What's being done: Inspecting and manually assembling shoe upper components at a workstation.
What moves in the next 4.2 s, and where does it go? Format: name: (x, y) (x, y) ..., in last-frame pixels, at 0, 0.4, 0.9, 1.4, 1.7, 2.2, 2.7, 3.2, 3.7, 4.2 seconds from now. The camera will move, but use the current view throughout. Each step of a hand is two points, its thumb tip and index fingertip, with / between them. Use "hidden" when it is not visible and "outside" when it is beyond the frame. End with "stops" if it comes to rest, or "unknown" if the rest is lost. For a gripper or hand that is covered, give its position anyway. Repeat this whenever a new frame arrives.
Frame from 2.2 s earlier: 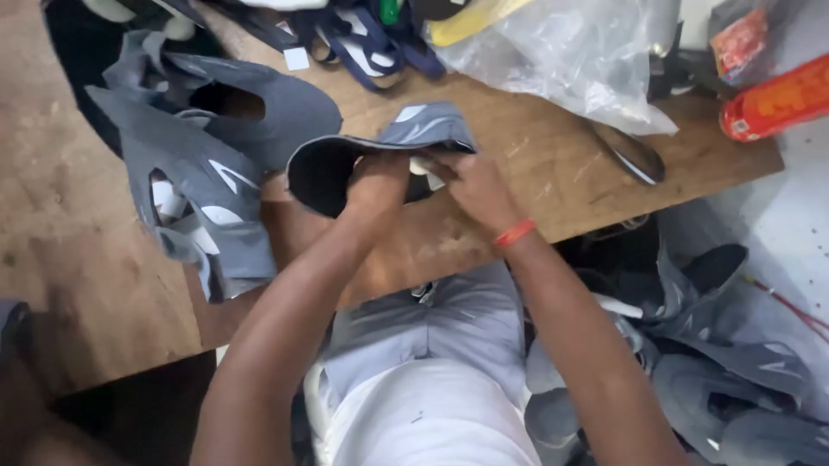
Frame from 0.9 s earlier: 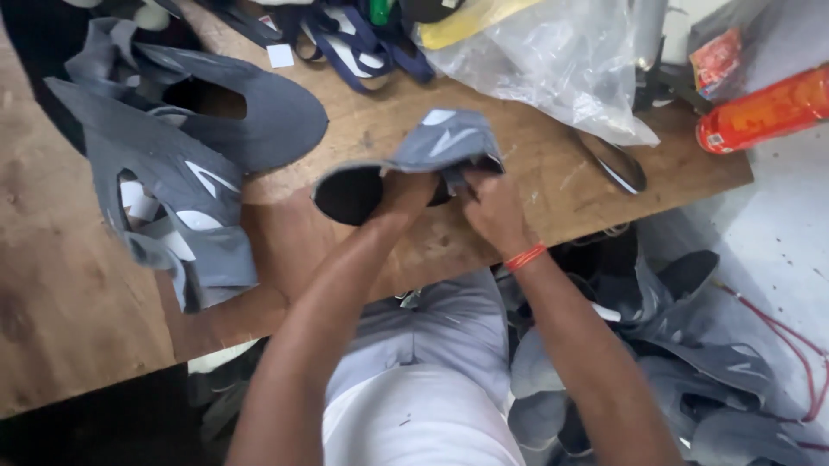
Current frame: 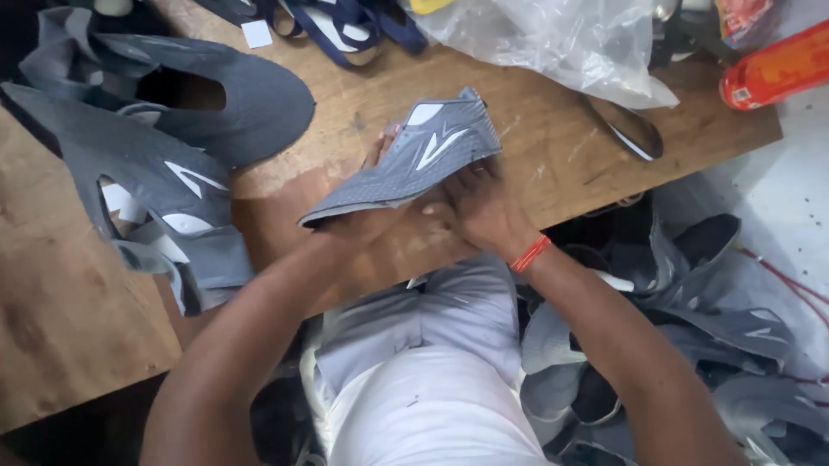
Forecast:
grey knit shoe upper: (414, 163) (408, 143) (407, 149) (374, 135) (409, 164) (466, 124) (466, 130) (460, 131) (472, 136) (470, 143)
left hand: (415, 184)/(422, 144) (404, 161)/(411, 124) (414, 210)/(422, 183) (424, 190)/(439, 162) (418, 183)/(428, 157) (425, 152)/(423, 119) (421, 157)/(425, 137) (409, 187)/(413, 170) (424, 201)/(418, 204) (453, 214)/(443, 158)
right hand: (430, 207)/(442, 173) (423, 213)/(423, 174) (414, 193)/(405, 171) (450, 104)/(434, 73) (394, 255)/(392, 259) (443, 140)/(429, 119) (437, 157)/(442, 119) (451, 148)/(448, 119) (462, 143)/(460, 115) (465, 159)/(464, 126)

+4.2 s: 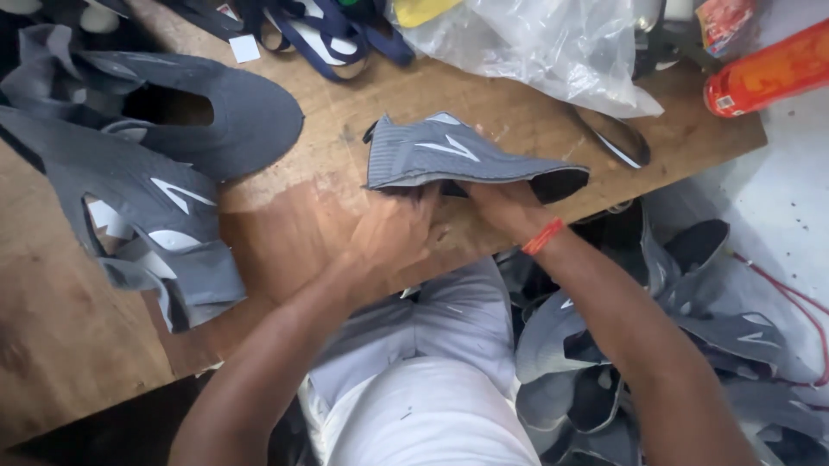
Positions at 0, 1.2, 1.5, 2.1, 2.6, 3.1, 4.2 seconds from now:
grey knit shoe upper: (460, 158) (459, 146) (547, 168) hidden hidden hidden hidden
grey knit shoe upper: (143, 207) (143, 207) (143, 207) (147, 180) (313, 155) (469, 270) (477, 241)
left hand: (445, 229)/(434, 174) (443, 224)/(460, 182) (472, 182)/(485, 130) (143, 202)/(108, 192) (302, 283)/(310, 245) (418, 219)/(409, 173) (383, 161)/(409, 112)
right hand: (456, 174)/(453, 142) (414, 212)/(409, 171) (405, 238)/(392, 228) (410, 223)/(400, 213) (447, 201)/(454, 163) (495, 232)/(478, 199) (505, 190)/(480, 151)

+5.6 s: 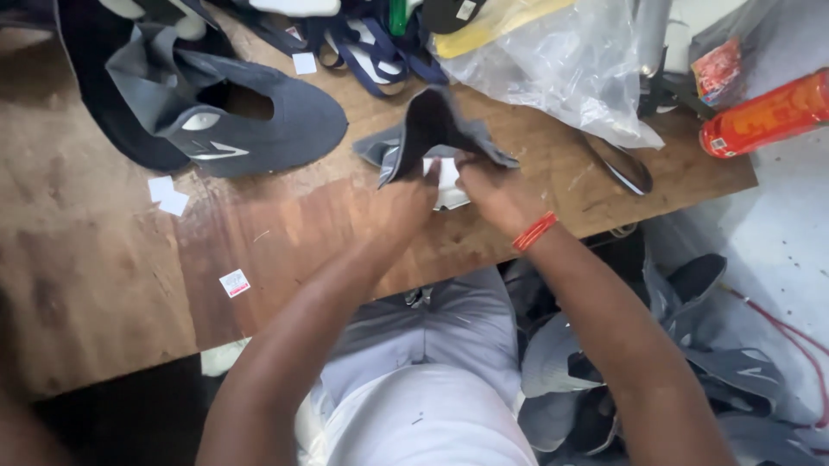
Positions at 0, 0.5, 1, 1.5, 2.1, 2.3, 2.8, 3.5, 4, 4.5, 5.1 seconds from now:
grey knit shoe upper: (434, 136) (442, 145) (440, 153) (459, 115) (467, 150) (462, 165) (476, 149) (458, 144) (456, 147) (470, 146) (456, 143)
left hand: (424, 187)/(432, 157) (425, 205)/(428, 188) (460, 214)/(450, 180) (460, 198)/(453, 162) (453, 206)/(452, 176) (458, 212)/(456, 180) (461, 227)/(459, 206) (435, 190)/(444, 185) (451, 210)/(448, 163) (455, 184)/(461, 166) (437, 194)/(449, 164)
right hand: (461, 173)/(459, 163) (458, 185)/(460, 165) (433, 179)/(433, 166) (447, 148)/(459, 147) (474, 181)/(472, 167) (474, 181)/(469, 151) (472, 181)/(470, 175) (479, 220)/(476, 211) (476, 195)/(461, 171) (474, 202)/(469, 173) (479, 203)/(469, 185)

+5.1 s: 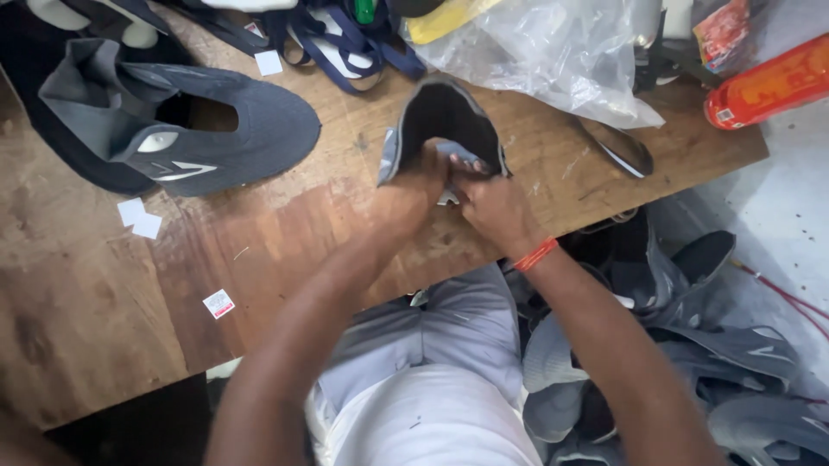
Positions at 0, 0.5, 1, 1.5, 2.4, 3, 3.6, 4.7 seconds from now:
grey knit shoe upper: (440, 132) (444, 167) (440, 154) (454, 140) (376, 145) (408, 161) (420, 167) (425, 177)
left hand: (425, 187)/(435, 155) (425, 227)/(430, 194) (434, 236)/(427, 237) (435, 228)/(426, 230) (380, 176)/(383, 162) (429, 175)/(426, 137) (436, 175)/(442, 144) (433, 198)/(436, 162)
right hand: (469, 194)/(457, 175) (460, 207)/(450, 167) (449, 198)/(454, 194) (450, 180)/(437, 154) (419, 178)/(409, 160) (444, 186)/(439, 171) (464, 194)/(457, 178) (460, 219)/(452, 190)

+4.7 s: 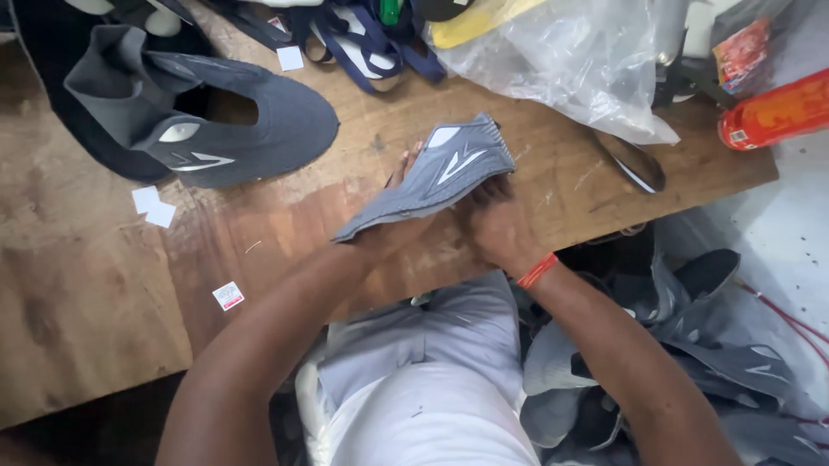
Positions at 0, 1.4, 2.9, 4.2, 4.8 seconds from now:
grey knit shoe upper: (434, 175) (430, 150) (402, 151) (469, 144) (467, 141)
left hand: (440, 196)/(445, 160) (416, 203)/(424, 173) (425, 191)/(420, 167) (431, 170)/(434, 153) (422, 206)/(431, 181)
right hand: (466, 218)/(460, 189) (427, 163)/(424, 141) (467, 126)/(443, 90) (446, 168)/(453, 138) (460, 161)/(450, 133)

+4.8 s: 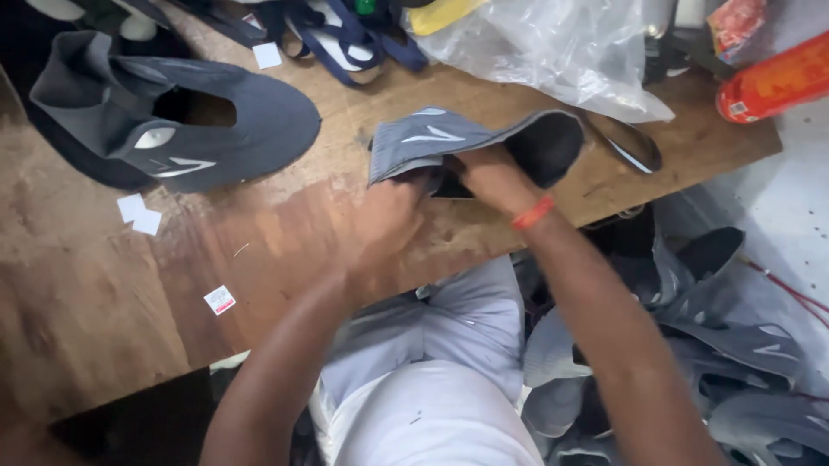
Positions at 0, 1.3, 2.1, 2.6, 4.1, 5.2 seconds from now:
grey knit shoe upper: (460, 140) (461, 155) (476, 134) (480, 132) hidden hidden
grey knit shoe upper: (184, 124) (184, 124) (184, 124) (184, 124) (490, 263) (479, 321)
left hand: (417, 208)/(425, 183) (466, 228)/(448, 171) (461, 251)/(448, 186) (439, 225)/(452, 181) (475, 265)/(464, 250) (388, 166)/(439, 119)
right hand: (454, 160)/(442, 133) (450, 225)/(450, 203) (472, 162)/(467, 148) (452, 180)/(442, 150) (512, 226)/(502, 183) (511, 254)/(485, 226)

